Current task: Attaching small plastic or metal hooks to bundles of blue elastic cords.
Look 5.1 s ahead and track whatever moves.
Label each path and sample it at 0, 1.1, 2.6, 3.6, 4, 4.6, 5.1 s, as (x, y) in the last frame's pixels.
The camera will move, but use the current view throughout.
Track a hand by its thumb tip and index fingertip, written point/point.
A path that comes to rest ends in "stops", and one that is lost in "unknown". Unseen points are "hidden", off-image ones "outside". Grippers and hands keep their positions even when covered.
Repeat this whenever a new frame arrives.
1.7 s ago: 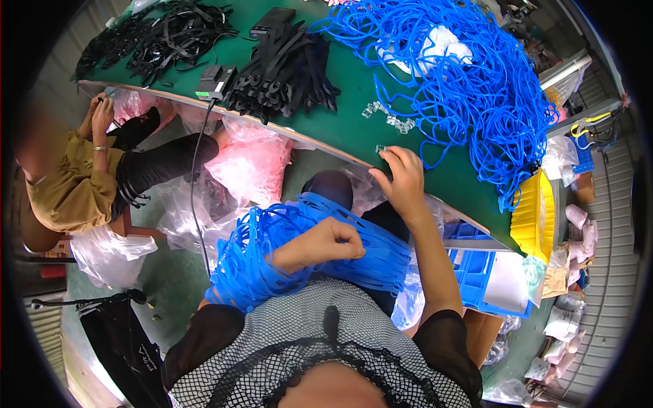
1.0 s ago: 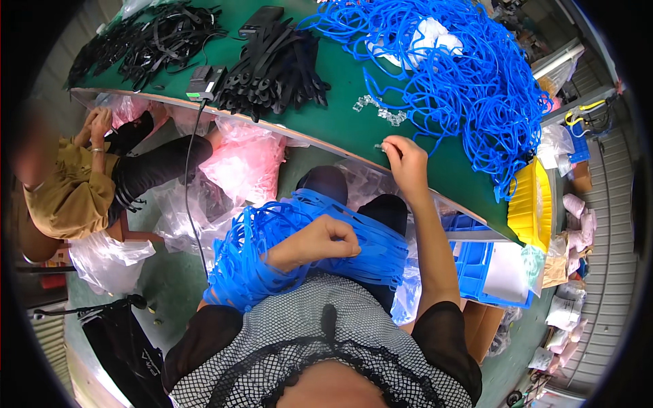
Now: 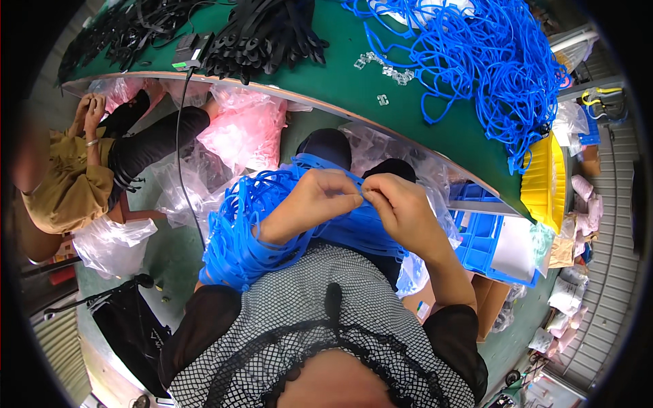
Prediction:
blue elastic strap: (361, 196) (355, 206) (360, 181) (356, 189) (360, 197) (358, 191) (423, 168)
small clear plastic buckle: (363, 194) (356, 206) (361, 178) hidden hidden (353, 195) (453, 165)
left hand: (359, 202)/(357, 203) (348, 202)/(346, 209) (353, 183)/(358, 174) (351, 189)/(348, 182) (355, 204)/(354, 200) (349, 184)/(353, 194) (338, 204)/(346, 200)
right hand: (370, 195)/(372, 187) (365, 205)/(363, 198) (367, 179)/(370, 174) (361, 187)/(365, 200) (364, 188)/(367, 200) (362, 197)/(364, 186) (466, 159)/(447, 150)

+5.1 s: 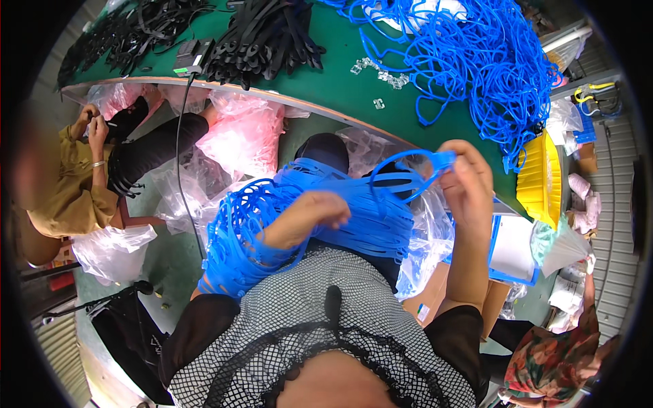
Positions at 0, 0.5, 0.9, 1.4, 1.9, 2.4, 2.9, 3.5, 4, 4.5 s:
blue elastic strap: (418, 168) (459, 196) (408, 196) (383, 205) (355, 184) (337, 168) (313, 162) (324, 163) (329, 172) (330, 176)
small clear plastic buckle: (447, 163) (535, 195) (445, 211) (403, 238) (374, 210) hidden hidden hidden hidden hidden
left hand: (337, 206)/(344, 202) (298, 166)/(306, 154) (338, 154)/(366, 166) (345, 160)/(362, 175) (340, 164)/(353, 154) (318, 169)/(325, 149) (297, 169)/(306, 141) (313, 159)/(318, 159) (304, 153)/(303, 156) (305, 178)/(324, 189)
right hand: (459, 157)/(440, 149) (545, 204)/(535, 191) (443, 220)/(444, 207) (412, 243)/(408, 230) (358, 205)/(372, 166) (345, 185)/(345, 147) (324, 177)/(315, 141) (321, 185)/(317, 139) (336, 185)/(338, 162) (340, 181)/(337, 159)

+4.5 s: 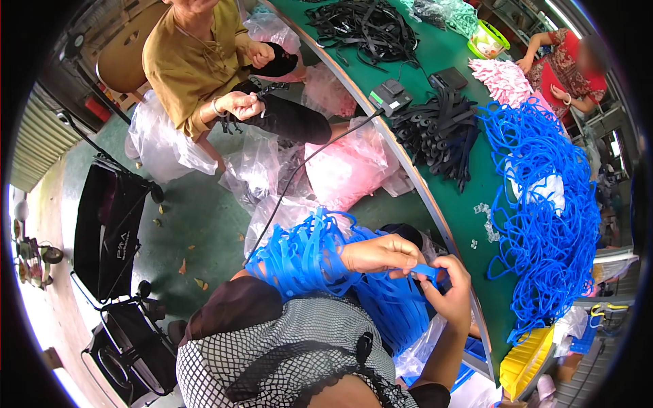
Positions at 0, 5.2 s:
right hand: (427, 279)/(438, 264) (282, 113)/(284, 101)

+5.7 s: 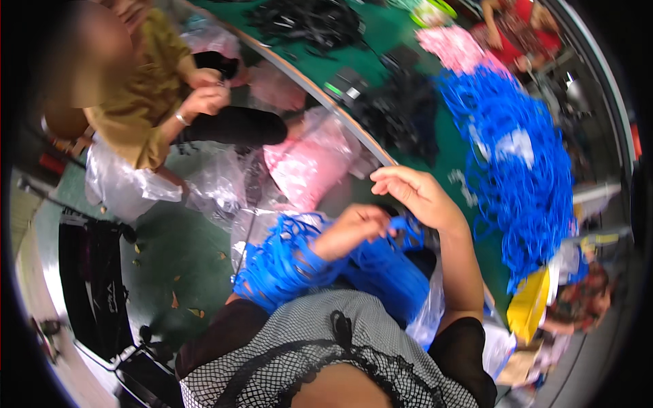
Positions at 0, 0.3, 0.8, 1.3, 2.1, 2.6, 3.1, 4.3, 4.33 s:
blue elastic strap: (402, 226) (416, 232) (417, 252) (420, 253) (421, 260) (423, 264) (433, 260) (438, 268) (440, 267)
left hand: (385, 228)/(391, 232) (400, 224)/(401, 235) (410, 241)/(410, 250) (412, 247)/(407, 254) (427, 237)/(418, 249) (419, 261)/(419, 254) (452, 223)/(456, 216) (454, 223)/(459, 219) (455, 225)/(460, 222)
right hand: (387, 186)/(376, 179) (432, 215)/(415, 211) (423, 250)/(420, 255) (429, 258)/(428, 263) (434, 267)/(432, 269) (431, 269)/(427, 269) (444, 272)/(445, 272) (449, 279)/(450, 278) (449, 277)/(451, 276)

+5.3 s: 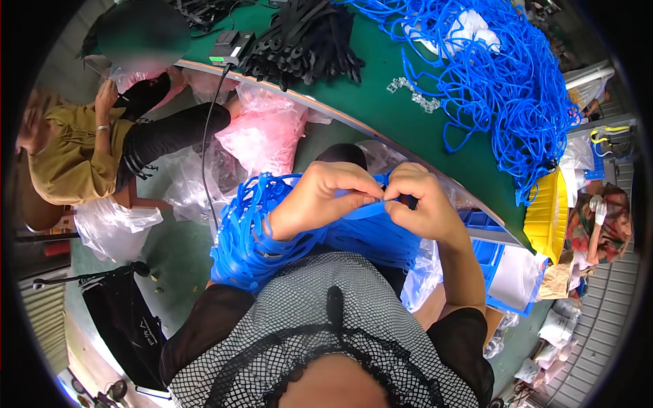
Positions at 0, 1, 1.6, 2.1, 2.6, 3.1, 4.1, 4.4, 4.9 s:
blue elastic strap: (371, 209) (388, 212) (383, 215) (388, 233) (384, 227) (377, 208) (377, 210) (377, 205) (373, 197)
small clear plastic buckle: (382, 198) hidden hidden hidden (380, 234) (371, 206) (371, 208) (372, 203) hidden
left hand: (367, 200)/(379, 195) (380, 211)/(382, 202) (376, 219)/(373, 213) (383, 240)/(384, 247) (381, 229)/(372, 244) (362, 206)/(365, 218) (363, 208)/(368, 212) (366, 208)/(365, 201) (360, 211)/(360, 217)
right hand: (389, 207)/(393, 205) (391, 206)/(391, 208) (386, 212)/(384, 215) (390, 229)/(390, 226) (392, 227)/(395, 227) (368, 221)/(372, 199) (372, 219)/(375, 201) (374, 213)/(377, 201) (372, 215)/(373, 209)

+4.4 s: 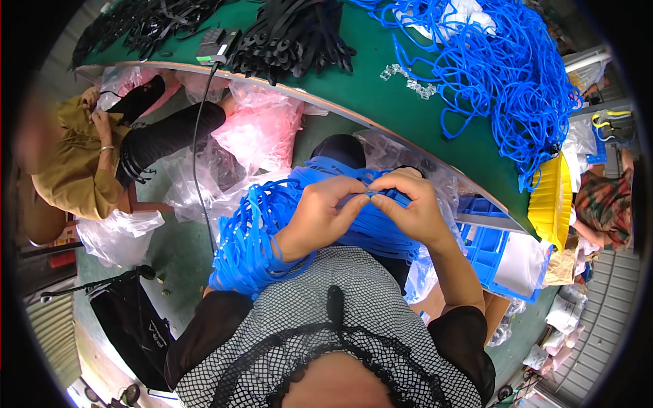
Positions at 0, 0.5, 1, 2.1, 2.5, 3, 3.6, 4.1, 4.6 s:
blue elastic strap: (375, 195) (372, 186) (376, 202) (358, 155) (268, 184) hidden hidden hidden hidden
blue elastic strap: hidden hidden hidden hidden hidden hidden (449, 55) (292, 4) (385, 167)
small clear plastic buckle: (369, 193) hidden hidden (362, 138) hidden hidden hidden hidden hidden
left hand: (364, 198)/(363, 190) (359, 201)/(359, 208) (367, 204)/(367, 209) (347, 155)/(356, 146) (372, 178)/(385, 177) (393, 249)/(407, 239) (391, 174)/(406, 168) (403, 171)/(412, 159) (410, 254)/(427, 246)
right hand: (373, 202)/(376, 190) (371, 205)/(372, 199) (381, 212)/(382, 200) (358, 194)/(355, 172) (277, 229)/(261, 208) (356, 103)/(358, 99) (453, 44)/(445, 43) (398, 74)/(382, 46) (388, 187)/(385, 198)

